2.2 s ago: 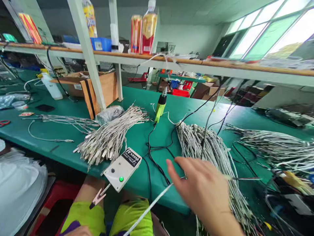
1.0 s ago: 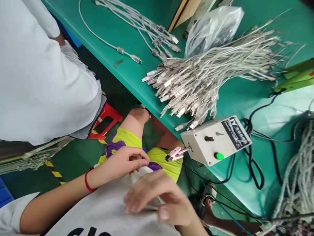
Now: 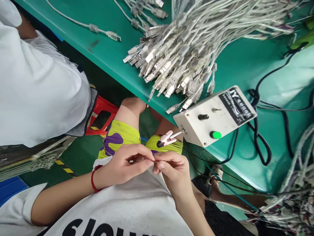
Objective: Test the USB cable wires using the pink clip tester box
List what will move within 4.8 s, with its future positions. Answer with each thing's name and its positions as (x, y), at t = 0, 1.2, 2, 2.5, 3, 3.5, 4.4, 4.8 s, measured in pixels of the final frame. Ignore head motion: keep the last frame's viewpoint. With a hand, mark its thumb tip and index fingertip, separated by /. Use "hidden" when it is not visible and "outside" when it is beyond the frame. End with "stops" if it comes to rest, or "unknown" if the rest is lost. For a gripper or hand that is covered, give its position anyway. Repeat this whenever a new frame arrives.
silver USB cable: (151, 161) (142, 154) (141, 150) (144, 150) (144, 150) (136, 154) (157, 164) (143, 156)
left hand: (152, 162)/(153, 165) (151, 153)/(145, 153) (151, 148)/(144, 150) (153, 147)/(148, 150) (154, 148)/(148, 151) (149, 152)/(142, 155) (157, 171)/(157, 177) (151, 155)/(151, 157)
right hand: (156, 162)/(154, 159) (164, 146)/(158, 153) (174, 133)/(162, 132) (175, 134)/(162, 132) unknown

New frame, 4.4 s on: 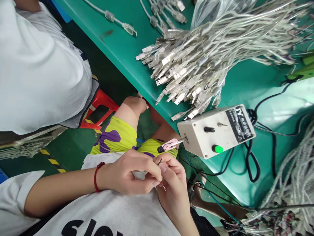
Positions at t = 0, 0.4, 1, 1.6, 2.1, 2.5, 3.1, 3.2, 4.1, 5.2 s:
silver USB cable: (159, 172) (143, 160) (144, 156) (146, 154) (143, 155) (138, 157) (153, 162) (153, 161) (152, 165) (141, 158)
left hand: (157, 178)/(158, 185) (151, 160)/(153, 163) (153, 154)/(152, 158) (155, 152)/(153, 156) (154, 154)/(150, 158) (149, 156)/(145, 160) (153, 167)/(154, 171) (153, 167)/(153, 171) (152, 170)/(151, 173) (150, 157)/(147, 159)
right hand: (160, 161)/(156, 165) (176, 142)/(159, 151) (180, 142)/(166, 138) (180, 143)/(163, 139) (225, 161)/(213, 146) unknown

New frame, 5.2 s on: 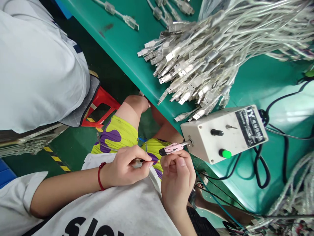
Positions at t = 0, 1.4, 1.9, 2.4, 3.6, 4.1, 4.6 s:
silver USB cable: (141, 161) (145, 158) (140, 162) (152, 169) (146, 158) (144, 159) (136, 164)
left hand: (151, 160)/(149, 163) (156, 158)/(150, 159) (150, 162)/(145, 162) (153, 177)/(153, 183) (157, 155)/(154, 159) (156, 156)/(153, 161) (146, 164)/(146, 166)
right hand: (179, 155)/(171, 155) (240, 176)/(218, 151) (198, 172)/(187, 161) (156, 168)/(153, 169) (182, 142)/(170, 140) (230, 173)/(227, 152) (162, 168)/(156, 167)

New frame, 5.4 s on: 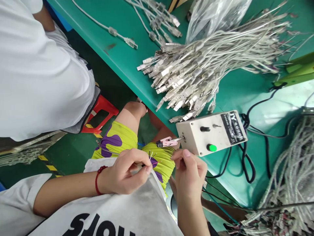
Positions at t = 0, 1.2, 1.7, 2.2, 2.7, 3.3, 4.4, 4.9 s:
silver USB cable: (143, 165) (156, 207) (260, 143) hidden hidden hidden hidden hidden
left hand: (149, 168)/(149, 168) (159, 215)/(142, 207) (161, 213)/(162, 184) (159, 105)/(168, 100) (168, 52)/(173, 46) (153, 56)/(155, 59) unknown
right hand: (182, 149)/(171, 162) (162, 215)/(152, 199) unknown

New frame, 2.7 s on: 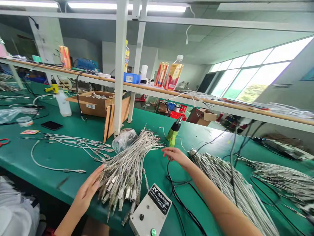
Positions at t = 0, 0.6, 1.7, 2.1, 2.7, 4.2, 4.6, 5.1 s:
left hand: (99, 178)/(105, 167) (95, 176)/(98, 174) unknown
right hand: (161, 146)/(162, 151) (242, 191)/(246, 196) (267, 164)/(276, 161) (313, 173)/(290, 165) outside outside outside outside

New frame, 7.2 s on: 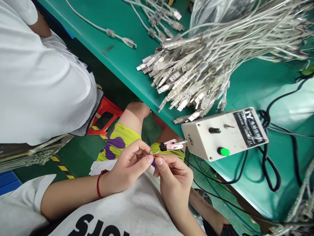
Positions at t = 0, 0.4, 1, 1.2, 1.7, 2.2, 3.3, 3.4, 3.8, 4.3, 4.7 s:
silver USB cable: (151, 155) (149, 154) (148, 150) (149, 149) (150, 149) (149, 147) (147, 164) (147, 162) (144, 155) (147, 152) (150, 151)
left hand: (155, 155)/(150, 158) (157, 154)/(150, 156) (157, 148)/(150, 152) (157, 147)/(150, 151) (158, 147)/(150, 152) (154, 147)/(147, 153) (156, 167)/(155, 166) (155, 166)/(154, 164) (155, 157)/(150, 156) (156, 152)/(151, 153) (159, 151)/(154, 152)
right hand: (155, 155)/(153, 158) (173, 149)/(157, 158) (182, 140)/(167, 133) (181, 140)/(168, 134) (185, 149)/(160, 145) unknown

